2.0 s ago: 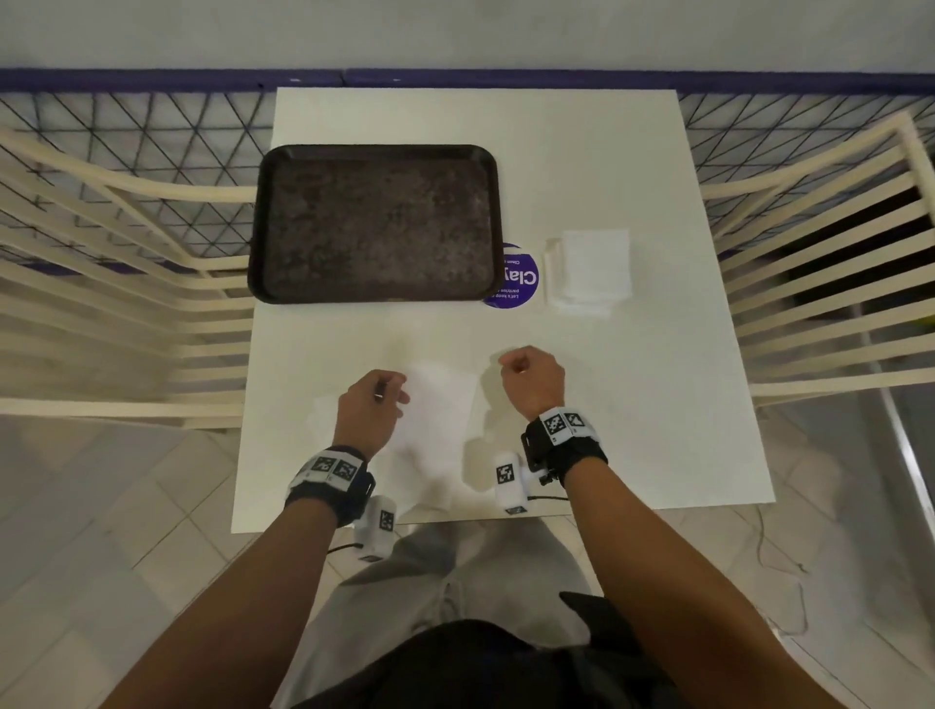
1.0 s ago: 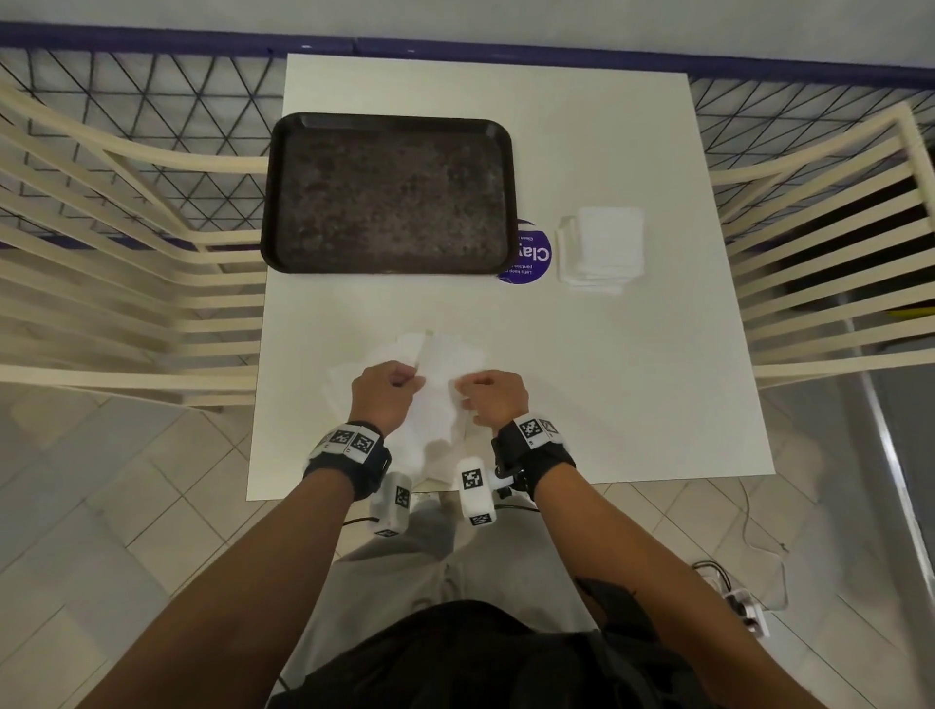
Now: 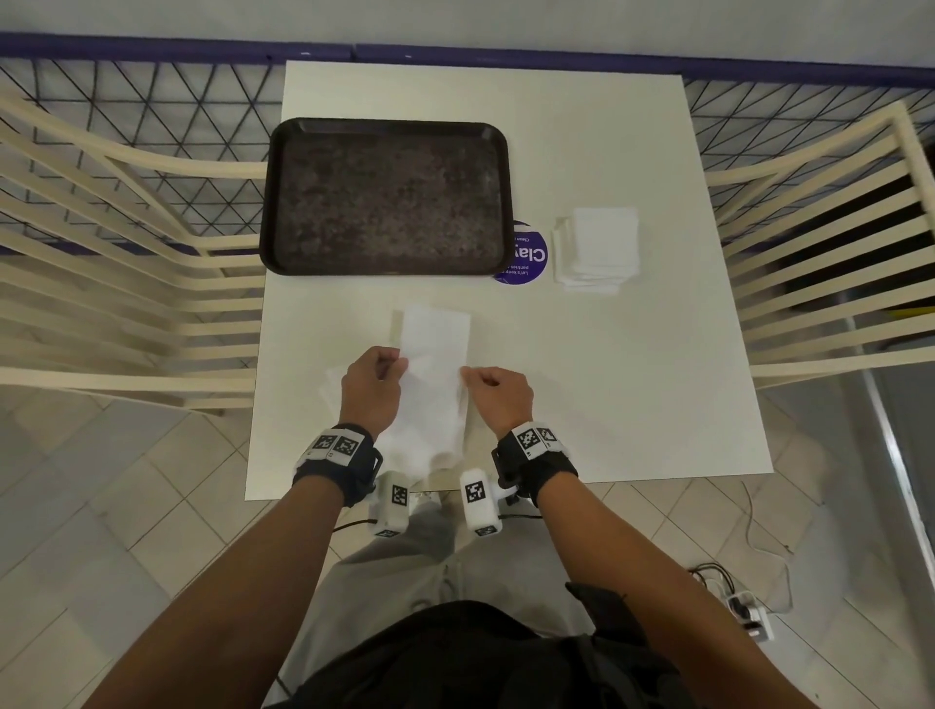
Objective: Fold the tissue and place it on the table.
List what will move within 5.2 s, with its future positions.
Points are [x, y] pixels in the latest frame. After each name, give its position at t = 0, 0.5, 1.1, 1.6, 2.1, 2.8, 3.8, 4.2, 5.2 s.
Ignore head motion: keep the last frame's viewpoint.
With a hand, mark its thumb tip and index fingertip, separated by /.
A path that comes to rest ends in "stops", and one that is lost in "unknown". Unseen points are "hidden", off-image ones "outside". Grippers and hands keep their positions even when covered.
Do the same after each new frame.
white paper tissue: [431, 377] [440, 378] [443, 362] [444, 366] [440, 357] [448, 353] [603, 238] stops
white paper tissue: hidden hidden hidden hidden hidden hidden [465, 380] [465, 380] [451, 393]
left hand: [400, 360]/[399, 357] [410, 354]/[402, 336] [425, 356]/[426, 338] [424, 346]/[428, 344] [420, 334]/[428, 339] [414, 321]/[426, 320] [426, 345]/[434, 345] [428, 345]/[436, 342] [424, 372]/[424, 377]
right hand: [467, 371]/[466, 377] [472, 363]/[474, 365] [471, 351]/[485, 311] [470, 350]/[467, 344] [445, 330]/[447, 335] [471, 343]/[476, 338] [634, 228]/[641, 227] [601, 268]/[603, 256] [489, 395]/[482, 397]

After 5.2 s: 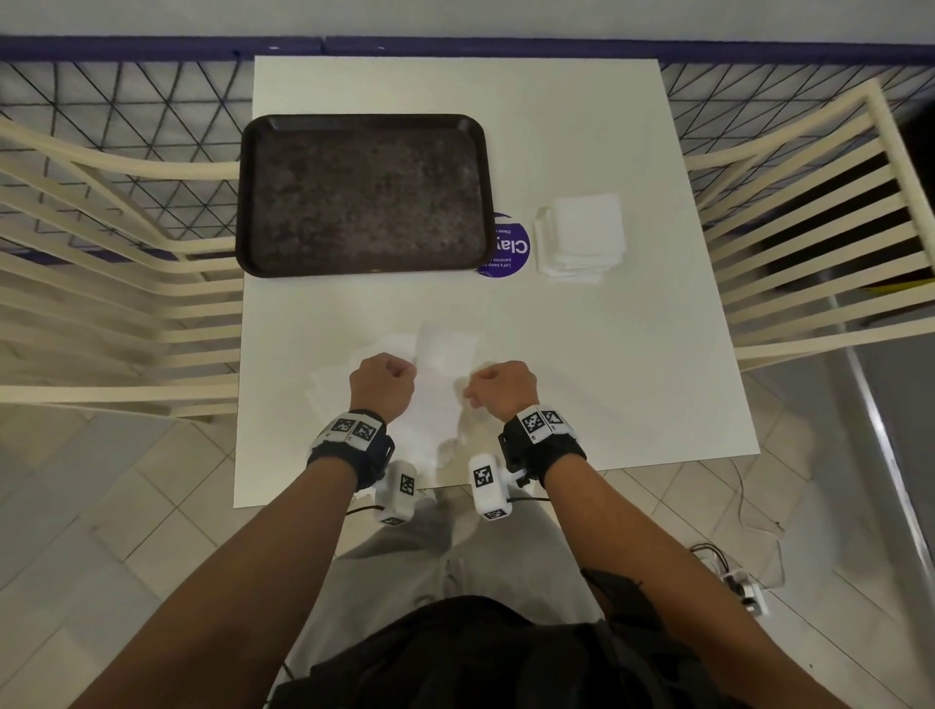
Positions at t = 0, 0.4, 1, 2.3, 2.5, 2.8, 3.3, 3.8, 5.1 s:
white paper tissue: [437, 389] [432, 376] [432, 353] [434, 341] [434, 346] [438, 348] [446, 345] [563, 236] [588, 226]
left hand: [409, 369]/[410, 374] [411, 358]/[408, 356] [416, 334]/[402, 332] [419, 332]/[419, 331] [424, 327]/[424, 328] [410, 323]/[414, 323] [415, 311]/[423, 312] [413, 322]/[418, 324] [367, 393]/[366, 383]
right hand: [476, 390]/[469, 392] [478, 374]/[474, 365] [455, 344]/[468, 312] [443, 336]/[447, 325] [434, 323]/[436, 324] [465, 316]/[466, 318] [476, 338]/[478, 330] [589, 240]/[592, 231] [447, 387]/[447, 395]

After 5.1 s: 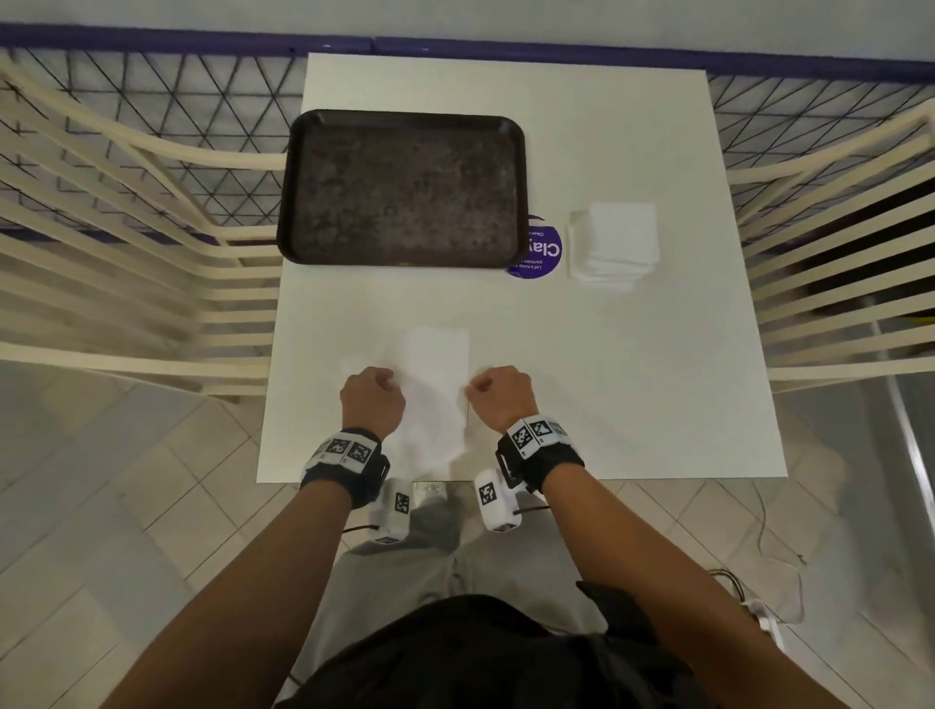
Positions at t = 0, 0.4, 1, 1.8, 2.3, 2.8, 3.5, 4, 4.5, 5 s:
white paper tissue: [434, 395] [428, 397] [421, 385] [423, 382] [446, 377] [454, 355] [453, 359] [451, 362] [447, 360] [459, 351]
left hand: [390, 384]/[390, 374] [403, 381]/[394, 381] [386, 366]/[386, 367] [396, 367]/[391, 361] [407, 349]/[397, 331] [437, 340]/[419, 306] [433, 332]/[436, 334] [427, 332]/[431, 336] [428, 331]/[431, 336] [421, 318]/[425, 323]
right hand: [469, 384]/[468, 393] [465, 393]/[460, 395] [467, 389]/[466, 383] [452, 373]/[454, 372] [484, 351]/[485, 354] [480, 335]/[499, 298] [482, 336]/[478, 330] [481, 330]/[477, 332] [458, 327]/[460, 332] [477, 323]/[484, 330]

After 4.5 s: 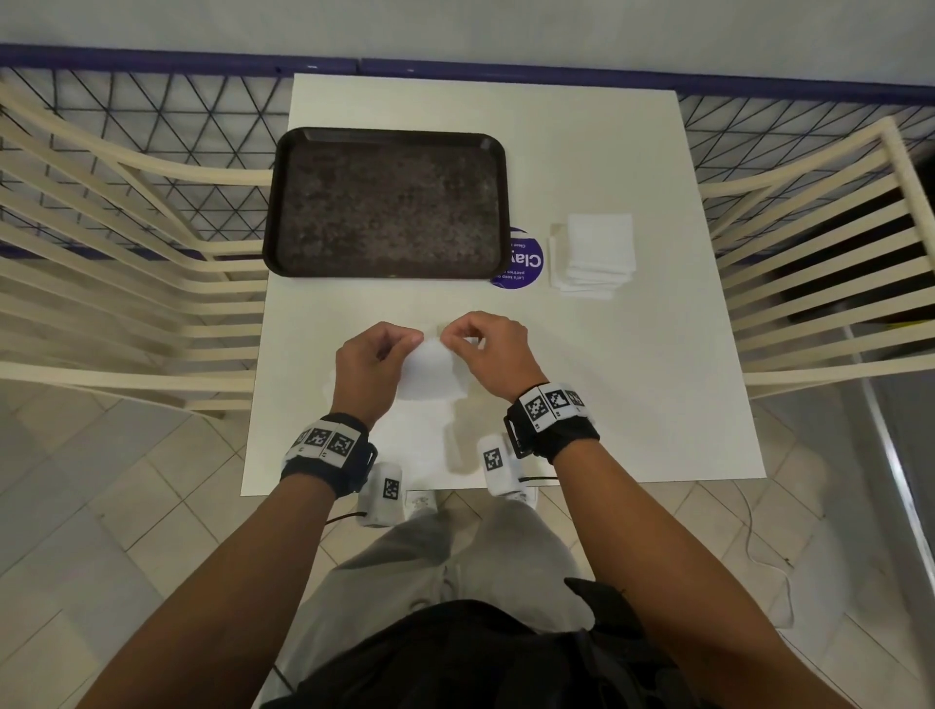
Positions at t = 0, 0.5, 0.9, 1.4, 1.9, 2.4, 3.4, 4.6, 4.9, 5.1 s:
white paper tissue: [432, 367] [444, 357] [456, 347] [597, 242] stops
white paper tissue: hidden hidden hidden [417, 392] [417, 392] [417, 392] [404, 373] [427, 375] [422, 369] [422, 368]
left hand: [413, 338]/[417, 342] [407, 325]/[410, 331] [424, 315]/[423, 321] [426, 330]/[428, 338] [419, 326]/[420, 335] [372, 383]/[374, 376] [364, 369]/[363, 368] [410, 358]/[407, 344] [400, 346]/[400, 334] [399, 345]/[401, 340]
right hand: [443, 334]/[445, 339] [461, 329]/[469, 337] [483, 338]/[488, 338] [617, 238]/[627, 238] [596, 258]/[603, 247] [452, 373]/[451, 375] [454, 372]/[446, 367] [454, 349]/[447, 333] [445, 349]/[443, 335] [447, 345]/[445, 338]

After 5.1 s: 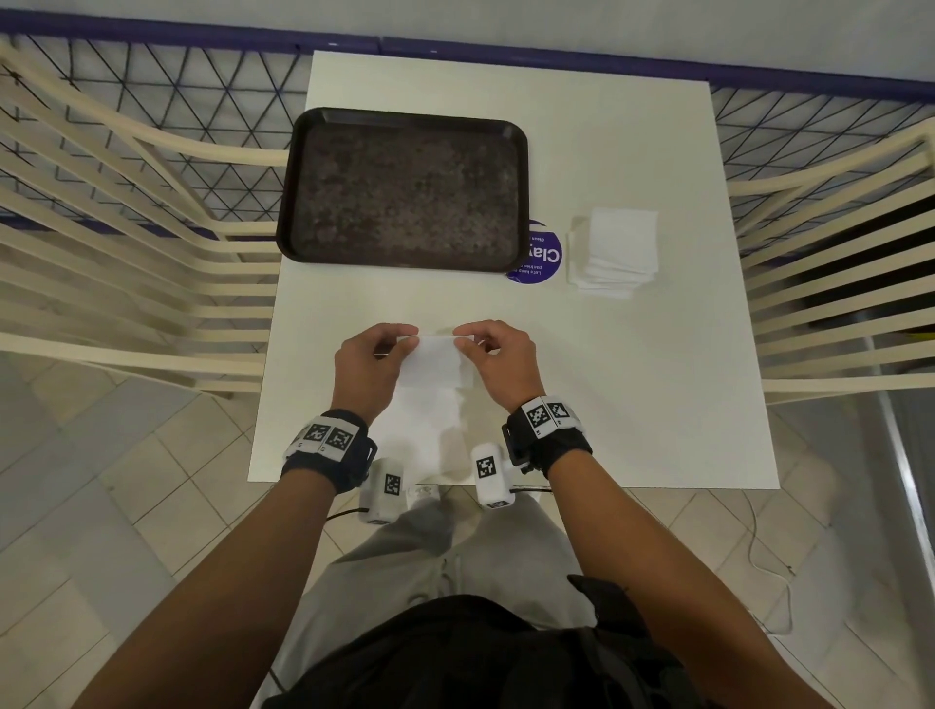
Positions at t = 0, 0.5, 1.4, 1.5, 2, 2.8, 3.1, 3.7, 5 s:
white paper tissue: [434, 363] [432, 357] [464, 352] [466, 346] [588, 249] [623, 236] stops
white paper tissue: hidden hidden hidden hidden [441, 394] [441, 394] [441, 394] [411, 396] [438, 376]
left hand: [411, 338]/[414, 333] [418, 337]/[419, 336] [430, 317]/[442, 317] [433, 312]/[443, 311] [442, 316]/[448, 317] [427, 331]/[438, 329] [398, 365]/[403, 358] [391, 381]/[381, 376] [413, 350]/[414, 348]
right hand: [460, 340]/[458, 333] [431, 334]/[437, 329] [489, 322]/[493, 319] [491, 336]/[496, 332] [621, 256]/[622, 255] [605, 274]/[599, 264] [482, 363]/[477, 363] [434, 386]/[443, 391] [467, 352]/[473, 348]

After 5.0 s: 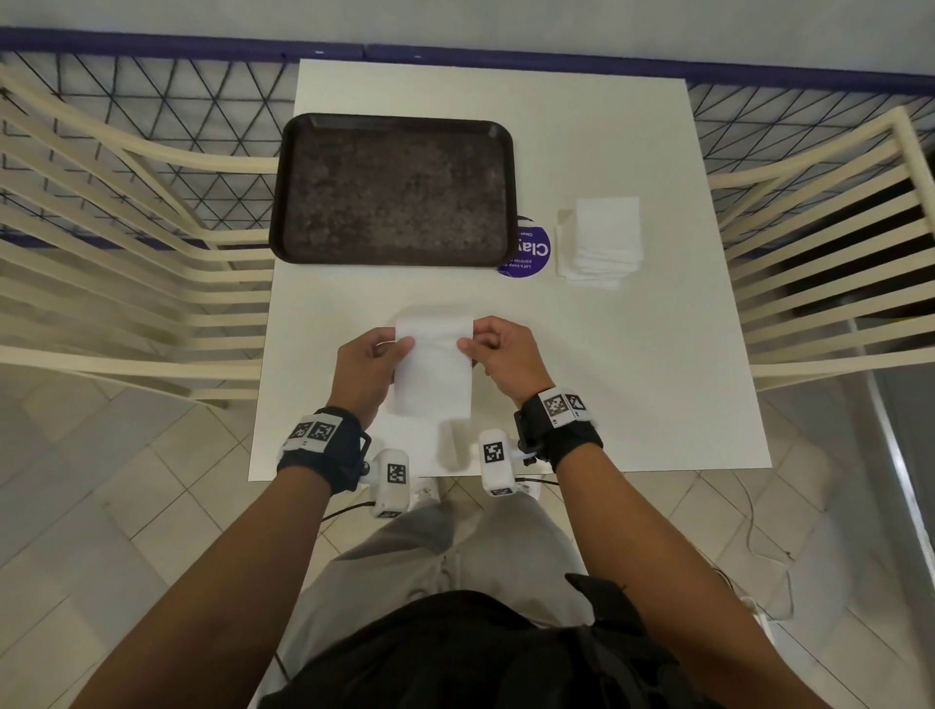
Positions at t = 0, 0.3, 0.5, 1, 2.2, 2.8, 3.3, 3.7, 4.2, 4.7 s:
white paper tissue: [434, 365] [436, 362] [436, 360] [437, 367] [432, 351] [567, 251] [606, 228] stops
left hand: [408, 343]/[410, 341] [408, 345]/[411, 340] [404, 354]/[413, 347] [412, 335]/[410, 329] [401, 315]/[407, 315] [430, 343]/[434, 345] [446, 336]/[453, 336] [441, 335]/[448, 333] [381, 380]/[378, 369] [388, 372]/[373, 373]
right hand: [462, 343]/[467, 340] [469, 346]/[471, 338] [478, 349]/[463, 343] [462, 339]/[459, 321] [460, 343]/[466, 341] [598, 255]/[603, 252] [636, 220]/[639, 217] [600, 242]/[597, 233] [442, 375]/[455, 373] [430, 388]/[437, 388]

